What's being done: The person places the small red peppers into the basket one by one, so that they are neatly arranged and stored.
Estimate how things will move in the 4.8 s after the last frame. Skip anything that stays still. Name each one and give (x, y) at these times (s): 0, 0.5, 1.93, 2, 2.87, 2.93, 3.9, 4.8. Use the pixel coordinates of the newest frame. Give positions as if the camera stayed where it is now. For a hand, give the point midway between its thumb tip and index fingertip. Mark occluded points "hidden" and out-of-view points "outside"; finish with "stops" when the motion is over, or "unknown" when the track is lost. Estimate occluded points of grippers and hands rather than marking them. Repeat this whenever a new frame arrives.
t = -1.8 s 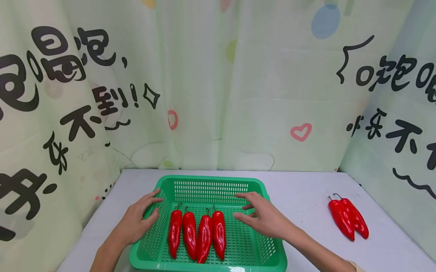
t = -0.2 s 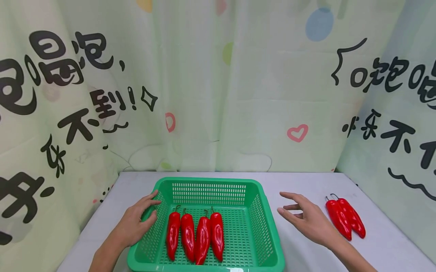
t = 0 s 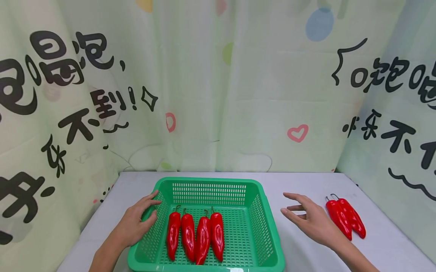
right hand: (287, 202) (297, 202) (327, 208) (328, 209) (336, 212) stops

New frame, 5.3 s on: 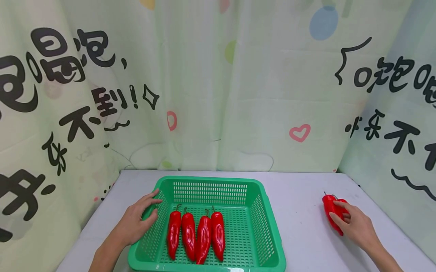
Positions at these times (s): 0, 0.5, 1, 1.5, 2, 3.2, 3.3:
small red pepper: (334, 214) (325, 209) (320, 207) (313, 205) (304, 204) (278, 205) (275, 206)
right hand: (335, 208) (328, 204) (323, 202) (316, 200) (306, 199) (282, 198) (279, 199)

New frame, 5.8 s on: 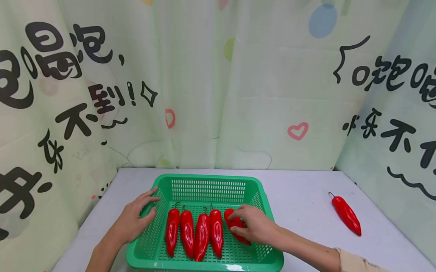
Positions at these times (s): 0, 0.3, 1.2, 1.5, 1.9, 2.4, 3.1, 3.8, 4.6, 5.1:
small red pepper: (236, 227) (230, 237) stops
right hand: (235, 224) (231, 228) (236, 213) (239, 209) (247, 203) (256, 200) (275, 197) (294, 200) (311, 201) (321, 200)

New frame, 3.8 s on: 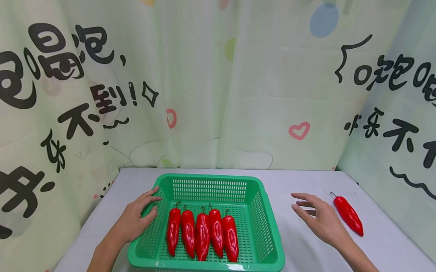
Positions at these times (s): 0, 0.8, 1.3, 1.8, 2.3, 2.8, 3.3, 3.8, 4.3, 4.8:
right hand: (296, 200) (312, 201) (323, 200) (334, 200) (343, 202) (345, 203) (346, 205) stops

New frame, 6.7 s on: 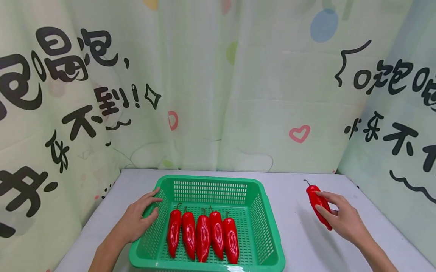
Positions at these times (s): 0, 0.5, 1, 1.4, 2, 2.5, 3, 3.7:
small red pepper: (320, 206) (311, 205) (301, 203) (292, 202) (283, 204) (275, 209) (270, 214) (244, 237)
right hand: (319, 199) (311, 198) (301, 197) (293, 195) (285, 197) (276, 200) (271, 205) (267, 208)

